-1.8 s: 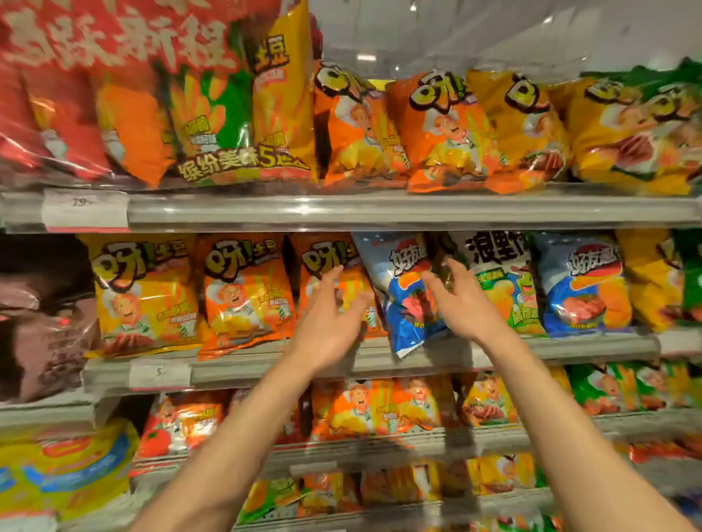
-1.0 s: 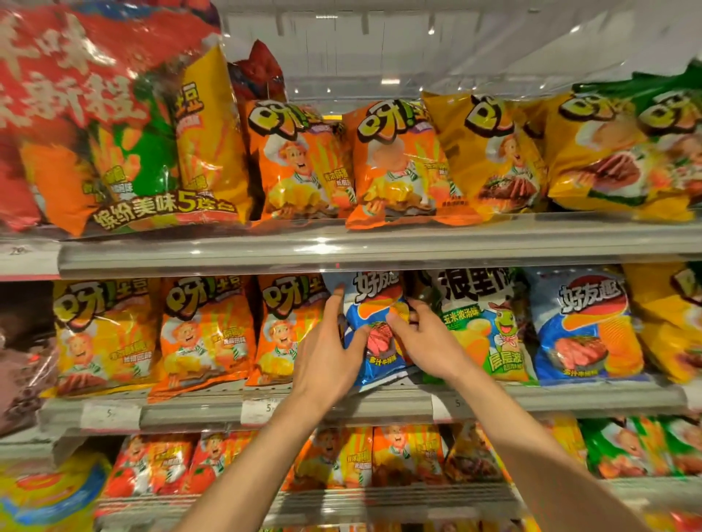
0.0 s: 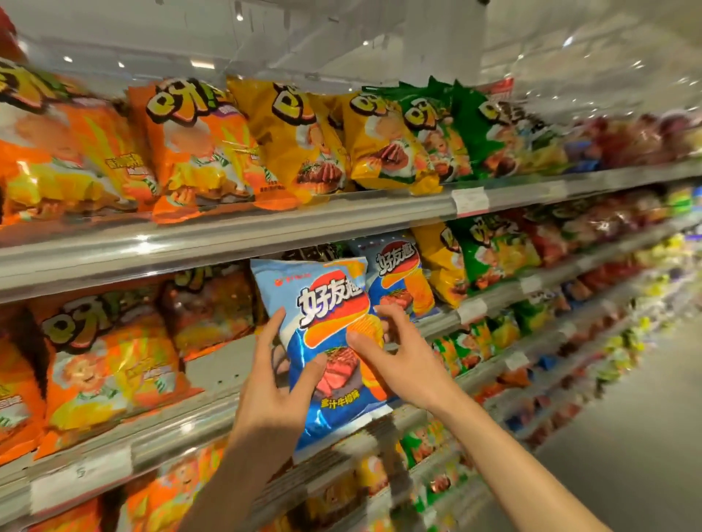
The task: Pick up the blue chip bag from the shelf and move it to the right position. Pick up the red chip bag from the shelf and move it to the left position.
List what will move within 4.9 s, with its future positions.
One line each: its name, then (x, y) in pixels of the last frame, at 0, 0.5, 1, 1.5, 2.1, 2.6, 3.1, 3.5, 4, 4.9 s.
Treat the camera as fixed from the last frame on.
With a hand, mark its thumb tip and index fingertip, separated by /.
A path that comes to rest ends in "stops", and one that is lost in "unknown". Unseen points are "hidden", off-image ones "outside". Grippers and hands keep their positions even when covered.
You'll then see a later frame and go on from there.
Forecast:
blue chip bag: (329, 346) (512, 294) (564, 271) (573, 251) (577, 237) (589, 234) (590, 234) (574, 229) (563, 233) (559, 226)
red tomato chip bag: hidden (592, 221) (592, 221) (592, 221) (592, 221) (590, 220) (615, 214) (656, 208) (649, 212) (637, 220)
left hand: (322, 368)/(288, 311) (538, 289)/(498, 253) (583, 262)/(556, 234) (591, 235)/(567, 216) (605, 223)/(588, 207) (621, 220)/(606, 203) (629, 221)/(612, 204) (607, 214)/(594, 195) (598, 219)/(580, 205) (653, 222)/(615, 207)
right hand: (352, 335)/(367, 310) (544, 278)/(540, 265) (592, 252)/(586, 249) (594, 230)/(590, 229) (615, 211)/(597, 213) (594, 219)/(595, 220) (619, 206)/(613, 204) (663, 202)/(655, 202) (655, 209)/(654, 207) (641, 219)/(620, 223)

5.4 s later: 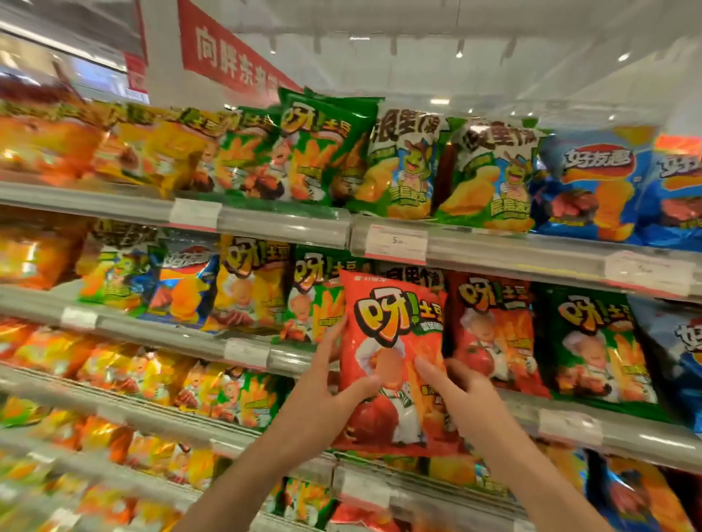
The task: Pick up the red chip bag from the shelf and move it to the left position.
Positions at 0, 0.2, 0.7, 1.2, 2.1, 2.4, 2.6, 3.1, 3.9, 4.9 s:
red tomato chip bag: (395, 360) (269, 354) (88, 319) (35, 278) (83, 268) (72, 267) (64, 266) (57, 266) (105, 274) (180, 274)
blue chip bag: (183, 280) (183, 280) (183, 280) (183, 280) (179, 276) (184, 279) (179, 276) (155, 273) (167, 297) (194, 304)
left hand: (383, 376)/(348, 310) (242, 373)/(216, 307) (49, 320)/(33, 285) (4, 273)/outside (64, 272)/(71, 239) (53, 272)/(48, 236) (45, 272)/(35, 235) (28, 270)/(31, 237) (87, 280)/(80, 242) (160, 277)/(157, 257)
right hand: (421, 360)/(419, 353) (283, 349)/(312, 339) (95, 304)/(155, 293) (31, 264)/(87, 263) (164, 270)/(203, 262) (157, 280)/(210, 261) (157, 273)/(207, 257) (134, 264)/(185, 244) (144, 308)/(195, 257) (166, 304)/(232, 269)

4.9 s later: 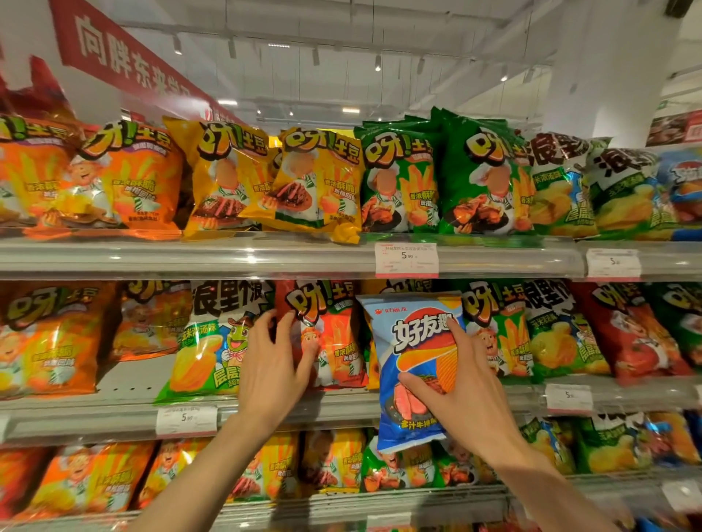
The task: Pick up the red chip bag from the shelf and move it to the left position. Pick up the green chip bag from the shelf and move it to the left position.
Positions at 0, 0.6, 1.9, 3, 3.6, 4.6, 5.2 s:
red tomato chip bag: (326, 332) (311, 319) stops
blue chip bag: (420, 367) (354, 368) outside outside outside outside outside
left hand: (311, 342)/(288, 315) (344, 386)/(323, 323) outside outside/(695, 318) outside/(685, 318) outside/(678, 309) outside
right hand: (404, 377)/(449, 317) (383, 353)/(397, 320) outside outside outside outside outside

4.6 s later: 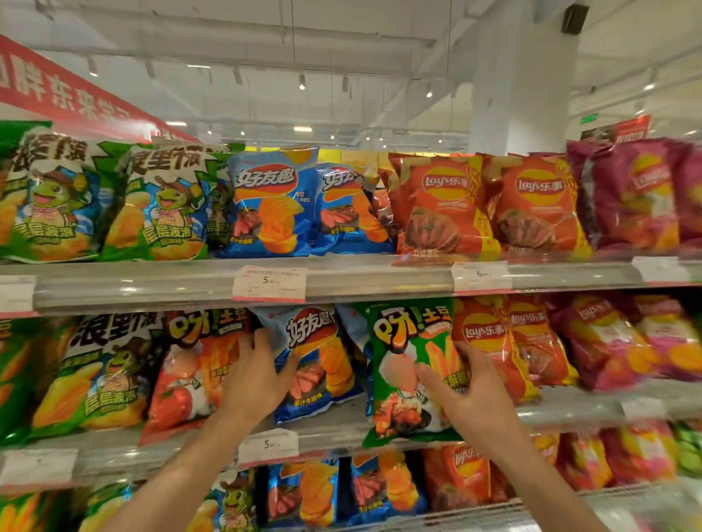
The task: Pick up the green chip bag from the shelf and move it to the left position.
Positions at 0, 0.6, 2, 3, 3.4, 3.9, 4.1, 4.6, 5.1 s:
blue chip bag: (310, 360) (278, 353) stops
green chip bag with chef: (415, 371) (335, 387) outside outside outside outside outside outside outside
left hand: (295, 357)/(268, 340) (312, 383)/(292, 340) outside outside outside outside outside outside outside
right hand: (422, 365)/(451, 340) (361, 376)/(366, 358) outside outside outside outside outside outside outside

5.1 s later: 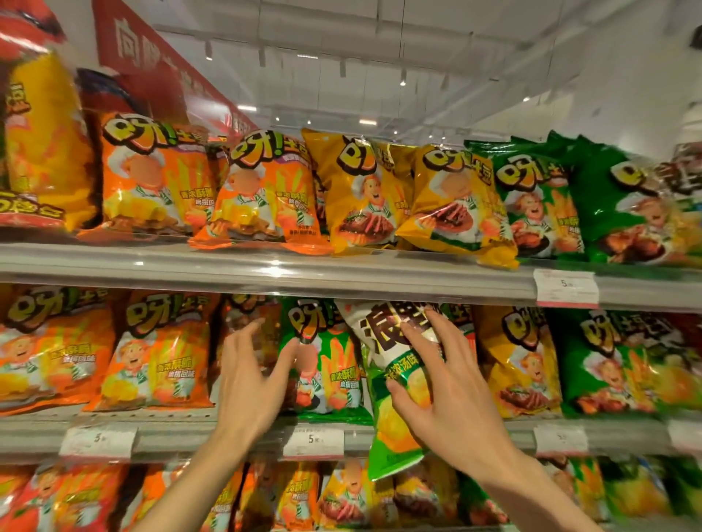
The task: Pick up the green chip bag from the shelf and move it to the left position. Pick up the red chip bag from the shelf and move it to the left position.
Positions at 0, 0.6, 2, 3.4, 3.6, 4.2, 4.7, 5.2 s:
green and white corn chip bag: (408, 384) (331, 403) outside outside outside outside outside outside
left hand: (296, 341)/(265, 318) (311, 376)/(286, 348) outside outside outside outside outside outside/(673, 433)
right hand: (389, 380)/(403, 319) (340, 387)/(345, 336) outside outside outside outside outside outside

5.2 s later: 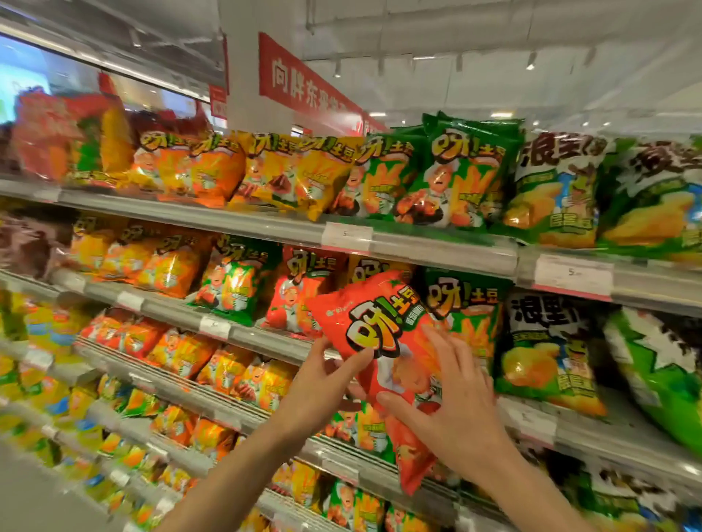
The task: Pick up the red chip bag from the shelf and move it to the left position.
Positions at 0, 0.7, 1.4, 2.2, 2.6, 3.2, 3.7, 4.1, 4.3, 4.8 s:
red tomato chip bag: (393, 362) (132, 294) (128, 242) (162, 252) (157, 249) (175, 251) (106, 238) (16, 225) (0, 228) outside
left hand: (371, 355)/(358, 343) (122, 300)/(113, 310) (139, 250)/(138, 246) (166, 274)/(173, 259) (162, 262)/(170, 249) (195, 264)/(185, 242) (119, 253)/(122, 232) (30, 247)/(40, 227) (20, 254)/(24, 228) outside
right hand: (382, 396)/(422, 317) (126, 317)/(162, 266) (134, 259)/(169, 235) (180, 260)/(202, 248) (184, 252)/(211, 245) (225, 274)/(251, 262) (190, 263)/(204, 253) (102, 249)/(111, 246) (85, 239)/(102, 233) (73, 236)/(108, 240)

